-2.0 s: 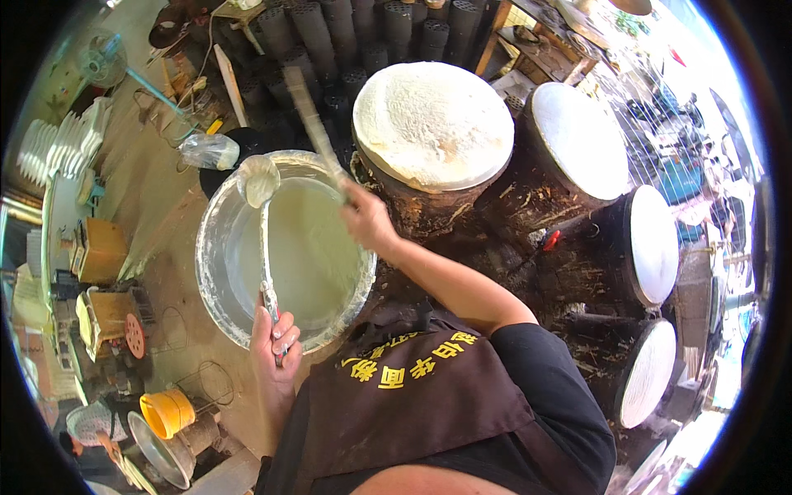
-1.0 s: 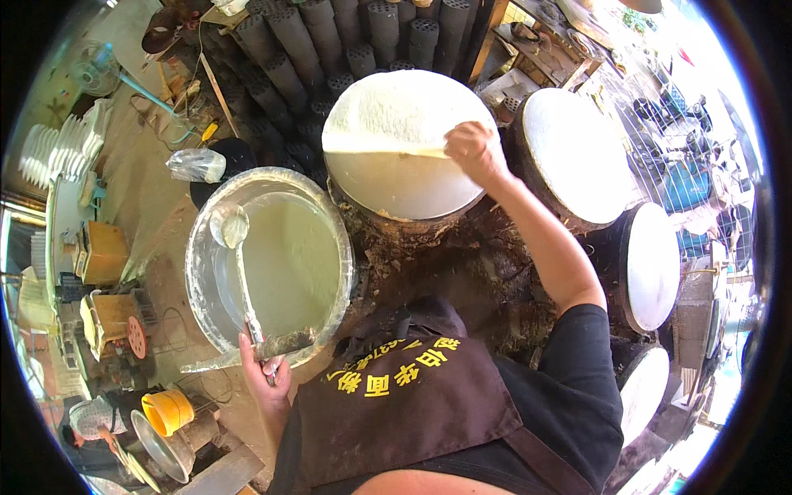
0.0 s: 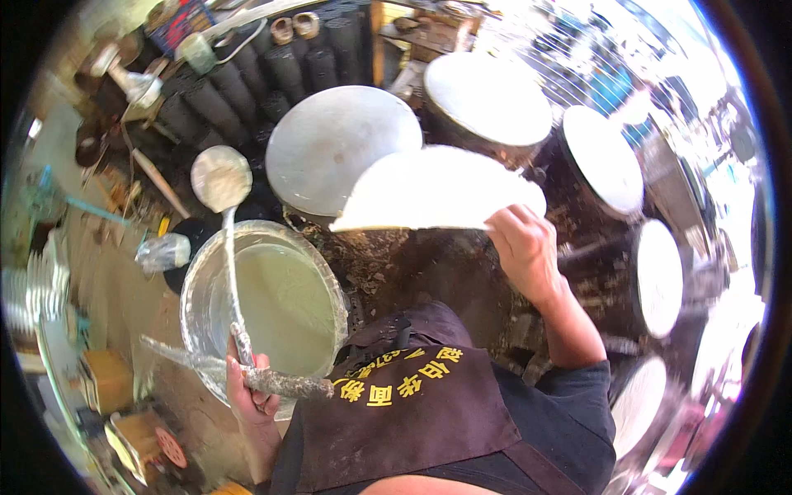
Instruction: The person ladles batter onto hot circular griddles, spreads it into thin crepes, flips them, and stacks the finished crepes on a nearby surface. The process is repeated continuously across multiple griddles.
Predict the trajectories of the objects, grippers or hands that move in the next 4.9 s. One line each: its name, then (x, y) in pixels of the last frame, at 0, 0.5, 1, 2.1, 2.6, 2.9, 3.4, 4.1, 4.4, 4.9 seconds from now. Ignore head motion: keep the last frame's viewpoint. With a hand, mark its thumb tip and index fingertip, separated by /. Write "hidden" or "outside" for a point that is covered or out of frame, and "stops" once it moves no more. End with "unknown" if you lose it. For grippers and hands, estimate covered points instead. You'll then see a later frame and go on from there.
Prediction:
long-handled metal ladle: (230, 247) (377, 233) (517, 418) (333, 408) (251, 361) (236, 339) (237, 346) (256, 362) (216, 419) (304, 425)
long flat wooden spreading stick: (235, 371) (249, 322) (331, 469) (298, 480) (306, 251) (436, 162) (358, 224) (312, 344) (310, 340) (329, 335)
large thin round crepe: (433, 192) (525, 462) outside outside outside hidden hidden hidden hidden hidden
left hand: (225, 357)/(242, 330) (251, 341)/(262, 286) (346, 477)/(388, 442) (297, 477)/(311, 444) (246, 421)/(254, 403) (234, 403)/(239, 383) (256, 400)/(248, 383) (289, 411)/(274, 400) (266, 460)/(258, 448) (322, 438)/(319, 433)
right hand: (491, 228)/(492, 229) (539, 442)/(542, 442) outside (486, 462)/(504, 444) (354, 317)/(344, 291) (439, 190)/(437, 181) (408, 297)/(402, 271) (391, 360)/(371, 349) (383, 367)/(367, 352) (396, 375)/(381, 358)

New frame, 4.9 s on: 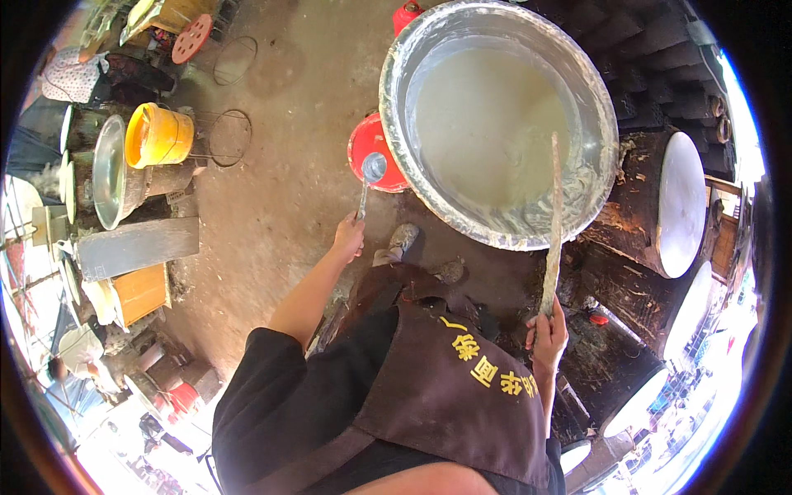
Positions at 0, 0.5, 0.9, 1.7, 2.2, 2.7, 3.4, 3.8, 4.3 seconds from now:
long-handled metal ladle: (365, 192) (361, 186) (320, 178) (696, 203) (730, 205) (505, 145) (526, 166) (535, 244) (689, 223)
long flat wooden spreading stick: (556, 229) (540, 227) (543, 219) (623, 335) (628, 323) (614, 303) (593, 286) (549, 286) (612, 280)
left hand: (361, 223)/(360, 212) (352, 211)/(355, 209) (287, 228)/(296, 227) (673, 212)/(671, 203) (704, 209)/(706, 190) (470, 170)/(468, 160) (479, 178)/(491, 165) (494, 264)/(503, 265) (583, 339)/(608, 286)
right hand: (543, 317)/(550, 294) (531, 318)/(538, 296) (526, 317)/(536, 292) (571, 385)/(585, 373) (578, 377)/(591, 364) (565, 366)/(577, 353) (548, 361)/(562, 346) (536, 359)/(548, 339) (580, 364)/(591, 341)

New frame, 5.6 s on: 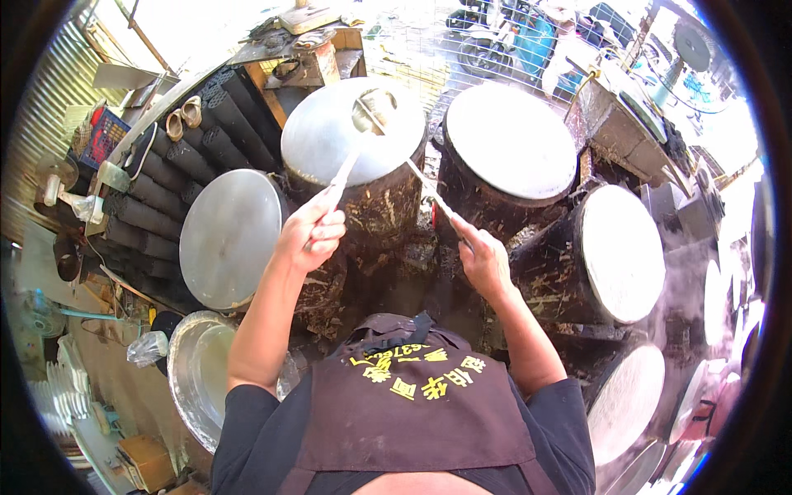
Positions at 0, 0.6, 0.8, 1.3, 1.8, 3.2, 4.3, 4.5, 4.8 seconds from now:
long-handled metal ladle: (348, 165) (301, 52) (260, 62) (131, 197) (87, 251) (102, 264) (111, 256) (110, 243) (114, 248)
long flat wooden spreading stick: (421, 177) (420, 136) (432, 147) (402, 131) (365, 123) (380, 96) (348, 138) (334, 113) (349, 133)
left hand: (328, 200)/(338, 193) (288, 117)/(286, 93) (261, 119)/(256, 106) (148, 278)/(153, 258) (122, 317)/(121, 293) (149, 338)/(148, 309) (161, 341)/(160, 313) (159, 335)/(158, 305) (164, 338)/(164, 310)
right hand: (463, 248)/(457, 220) (447, 199)/(443, 175) (441, 200)/(441, 174) (407, 171)/(409, 150) (382, 159)/(381, 140) (410, 124)/(398, 114) (410, 126)/(394, 126) (399, 117)/(386, 116) (416, 112)/(404, 113)

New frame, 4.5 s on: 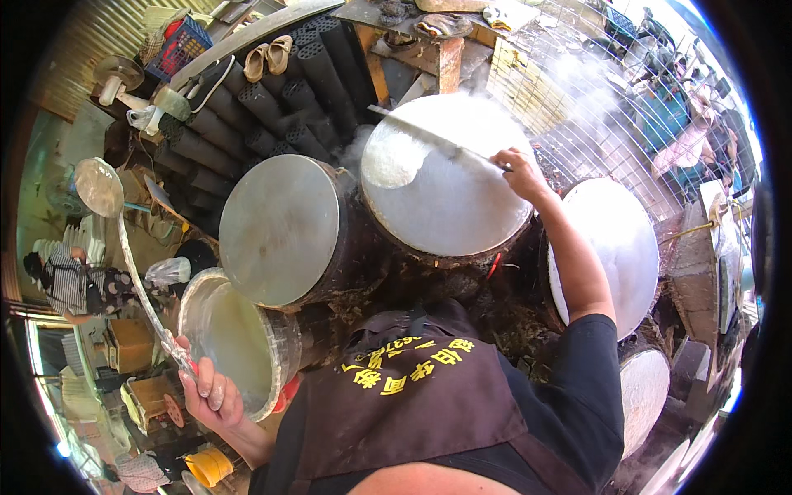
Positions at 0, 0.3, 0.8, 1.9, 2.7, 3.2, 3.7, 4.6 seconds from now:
long-handled metal ladle: (132, 264) (137, 266) (145, 271) (205, 259) (245, 258) (276, 243) (343, 240) (341, 251)
long flat wooden spreading stick: (436, 137) (444, 169) (435, 164) (443, 261) (493, 242) (505, 221) (514, 163) hidden
left hand: (180, 373)/(181, 335) (184, 376)/(186, 339) (192, 387)/(195, 348) (195, 341)/(216, 312) (217, 354)/(246, 323) (224, 354)/(263, 321) (262, 347)/(306, 324) (264, 347)/(304, 324)
right hand: (506, 176)/(493, 168) (527, 179)/(513, 174) (524, 184)/(509, 181) (443, 324)/(451, 300) (494, 307)/(500, 290) (514, 265)/(514, 250) (515, 192)/(515, 178) (468, 234)/(468, 207)

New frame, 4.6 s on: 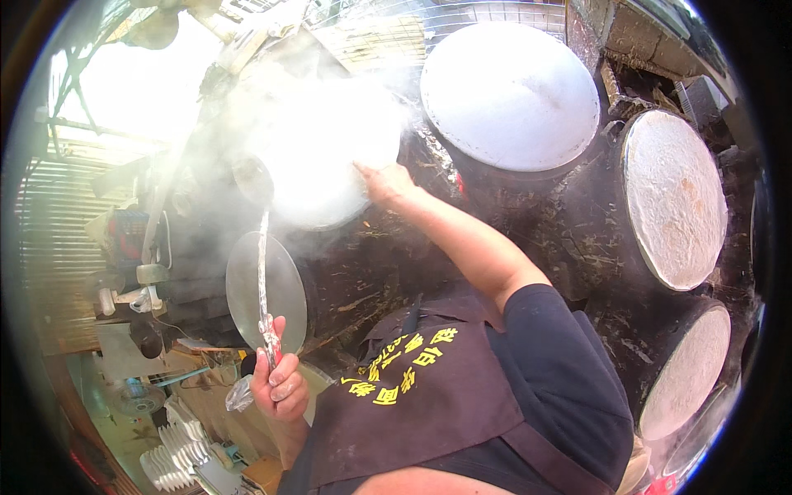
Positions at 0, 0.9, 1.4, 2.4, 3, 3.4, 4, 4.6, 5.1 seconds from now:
long-handled metal ladle: (262, 254) (283, 264) (333, 221) (282, 415) (335, 392) (361, 416) (279, 469) (284, 388) (463, 226)
long flat wooden spreading stick: hidden (365, 181) (393, 255) (337, 256) (319, 349) (369, 388) (327, 419) (316, 358) (533, 231)
left hand: (257, 352)/(278, 321) (278, 308)/(292, 292) (356, 214)/(357, 218) (314, 431)/(312, 427) (362, 427)/(347, 416) (379, 443)/(379, 430) (314, 494)/(305, 482) (299, 443)/(295, 422) (413, 298)/(427, 269)
right hand: (377, 176)/(362, 160) (395, 172)/(377, 170) (401, 264)/(387, 239) (402, 297)/(380, 278) (382, 384)/(361, 367) (413, 389)/(390, 382) (377, 409)/(355, 402) (392, 393)/(372, 376) (558, 317)/(565, 292)

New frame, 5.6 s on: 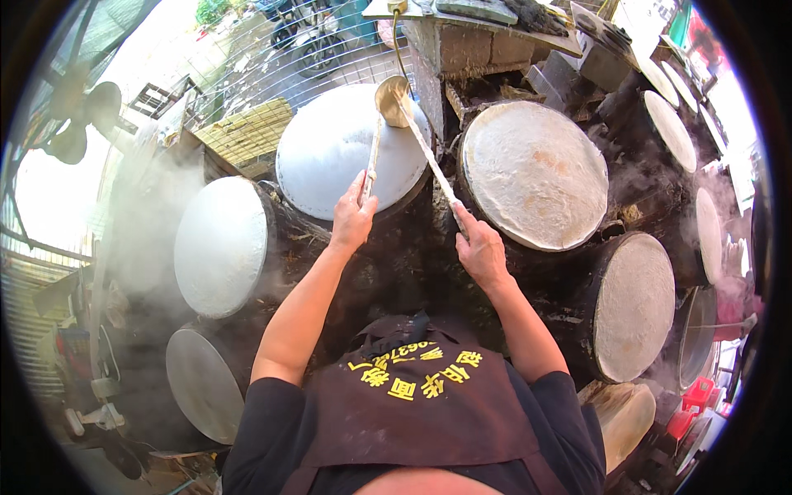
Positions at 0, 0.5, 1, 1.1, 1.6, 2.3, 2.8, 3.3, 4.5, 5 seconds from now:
long-handled metal ladle: (376, 142) (246, 96) (173, 180) (161, 196) (134, 201) (163, 204) (168, 217) (168, 232) (169, 238) (180, 242)
long flat wooden spreading stick: (427, 155) (426, 169) (394, 136) (374, 134) (370, 132) (334, 133) (340, 131) (354, 98) (333, 135) (340, 163)
left hand: (367, 194)/(361, 168) (242, 163)/(235, 137) (169, 280)/(181, 249) (162, 289)/(175, 258) (158, 313)/(163, 278) (189, 323)/(195, 289) (196, 335)/(202, 303) (199, 350)/(207, 315) (197, 356)/(210, 321) (200, 351)/(216, 318)
right hand: (461, 236)/(459, 202) (432, 228)/(438, 198) (398, 188)/(400, 164) (388, 182)/(387, 159) (391, 163)/(387, 142) (371, 168)/(360, 150) (380, 159)/(364, 143) (391, 124)/(380, 113) (409, 122)/(393, 127) (418, 135)/(406, 140)

